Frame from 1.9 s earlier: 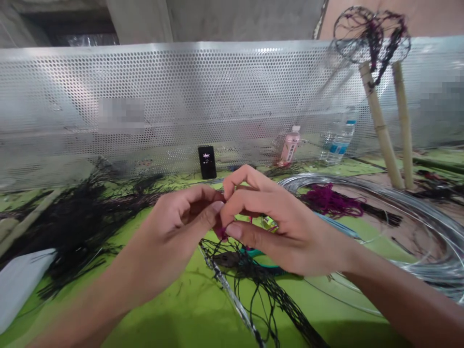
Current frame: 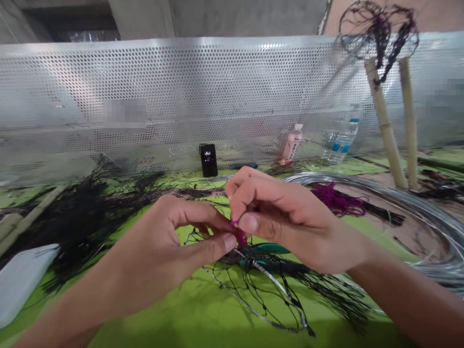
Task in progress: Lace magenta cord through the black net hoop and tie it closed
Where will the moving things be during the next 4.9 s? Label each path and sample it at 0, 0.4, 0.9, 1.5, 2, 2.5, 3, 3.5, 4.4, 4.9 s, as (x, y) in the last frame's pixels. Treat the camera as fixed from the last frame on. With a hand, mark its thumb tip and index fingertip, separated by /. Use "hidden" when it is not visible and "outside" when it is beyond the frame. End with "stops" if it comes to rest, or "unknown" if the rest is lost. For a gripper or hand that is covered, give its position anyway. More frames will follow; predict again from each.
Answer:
wire hoop with black net: (246, 278) (248, 271) (247, 271) (244, 265) (237, 268) (239, 264) (228, 258) (224, 257) (221, 258) (223, 273)
magenta cord: (239, 235) (241, 226) (233, 218) (230, 214) (229, 218) (231, 216) (231, 220) (228, 224) (224, 223) (225, 234)
left hand: (239, 240)/(243, 247) (242, 230)/(249, 232) (237, 218)/(245, 215) (230, 210)/(235, 208) (230, 218)/(230, 214) (226, 204)/(224, 210) (222, 222)/(226, 221) (226, 218)/(225, 223) (203, 213)/(200, 218) (223, 220)/(218, 227)
right hand: (237, 221)/(246, 234) (239, 216)/(247, 229) (238, 209)/(239, 218) (231, 210)/(233, 212) (236, 212)/(233, 219) (229, 217)/(231, 229) (229, 223)/(233, 231) (226, 227)/(230, 239) (246, 231)/(249, 240) (233, 259)/(242, 264)

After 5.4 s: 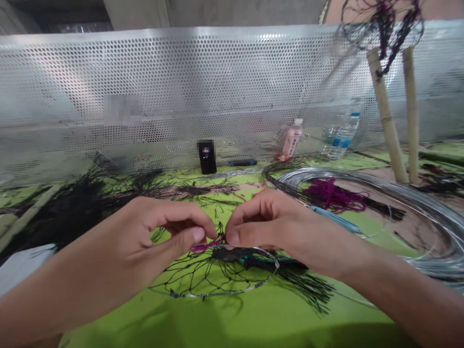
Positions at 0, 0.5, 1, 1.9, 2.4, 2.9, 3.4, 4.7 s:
wire hoop with black net: (214, 271) (210, 272) (210, 292) (232, 298) (226, 304) (210, 267) (207, 265) (213, 267)
magenta cord: (208, 246) (201, 252) (199, 294) (222, 241) (218, 226) (223, 216) (221, 214) (220, 220)
left hand: (209, 231)/(212, 244) (210, 244)/(233, 255) (209, 282)/(247, 290) (227, 241)/(231, 253) (228, 225)/(230, 241) (228, 207)/(228, 216) (224, 214)/(218, 187) (228, 216)/(226, 190)
right hand: (221, 250)/(233, 256) (219, 247)/(230, 257) (220, 282)/(227, 283) (234, 262)/(250, 271) (246, 255)/(269, 264) (243, 211)/(234, 219) (231, 213)/(204, 202) (235, 211)/(220, 201)

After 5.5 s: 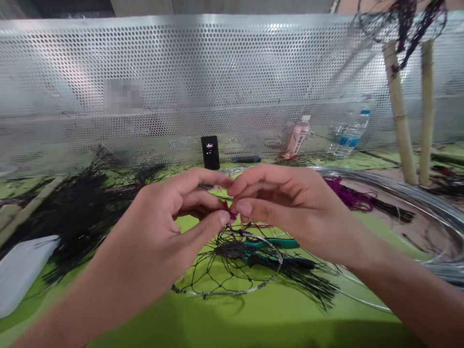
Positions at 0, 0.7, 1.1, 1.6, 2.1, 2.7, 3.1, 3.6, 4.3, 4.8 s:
wire hoop with black net: (225, 263) (230, 262) (229, 266) (213, 275) (226, 275) (229, 274) (235, 276) (238, 294) (240, 300) (233, 271)
magenta cord: (232, 215) (226, 211) (222, 230) (230, 225) (231, 229) (232, 237) (228, 236) (220, 255) (208, 250) (232, 233)
left hand: (234, 214)/(234, 183) (232, 213)/(235, 191) (227, 222)/(219, 152) (225, 217)/(228, 170) (230, 220)/(242, 193) (232, 224)/(238, 231) (213, 226)/(214, 239) (185, 247)/(180, 250) (208, 259)/(194, 259) (214, 219)/(213, 231)
right hand: (236, 208)/(231, 204) (227, 225)/(233, 207) (235, 225)/(213, 220) (236, 216)/(232, 215) (237, 230)/(234, 222) (235, 230)/(234, 230) (238, 239)/(233, 236) (249, 250)/(253, 264) (234, 238)/(256, 239) (243, 224)/(259, 233)

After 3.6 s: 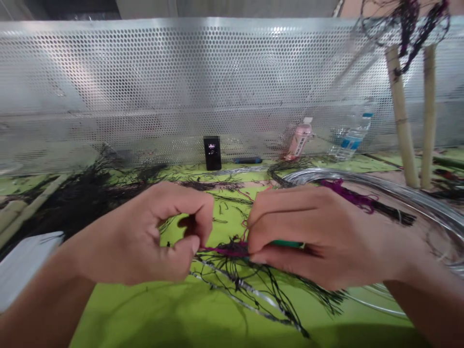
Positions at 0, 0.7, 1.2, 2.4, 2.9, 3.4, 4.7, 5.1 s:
wire hoop with black net: (243, 288) (245, 292) (238, 266) (220, 265) (232, 258) (231, 258) (228, 261) (226, 257)
magenta cord: (225, 250) (215, 245) (236, 230) (237, 208) (237, 205) (237, 205) (239, 198) (235, 197)
left hand: (190, 243)/(187, 245) (215, 253)/(200, 253) (219, 216)/(218, 228) (223, 192)/(221, 186) (217, 213)/(221, 216) (226, 218)/(224, 226) (234, 215)/(234, 216) (232, 213)/(235, 213)
right hand: (253, 246)/(257, 260) (240, 234)/(260, 235) (246, 222)/(262, 231) (249, 197)/(236, 183) (244, 197)/(238, 183) (240, 200)/(238, 193) (237, 209)/(240, 186) (240, 209)/(236, 178)

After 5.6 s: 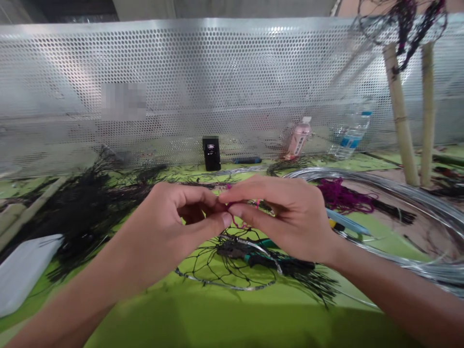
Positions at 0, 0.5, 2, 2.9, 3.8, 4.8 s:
wire hoop with black net: (226, 259) (229, 259) (229, 258) (231, 265) (220, 253) (202, 266)
magenta cord: (228, 204) (235, 212) (228, 210) (225, 219) (228, 214) hidden
left hand: (235, 217)/(239, 216) (233, 214)/(240, 217) (234, 210)/(238, 218) (234, 215)/(236, 216) (229, 214)/(239, 225) (229, 226)/(233, 219)
right hand: (234, 207)/(219, 206) (235, 203)/(229, 190) (233, 204)/(230, 198) (226, 215)/(230, 193) (235, 209)/(217, 200) (235, 222)/(225, 213)

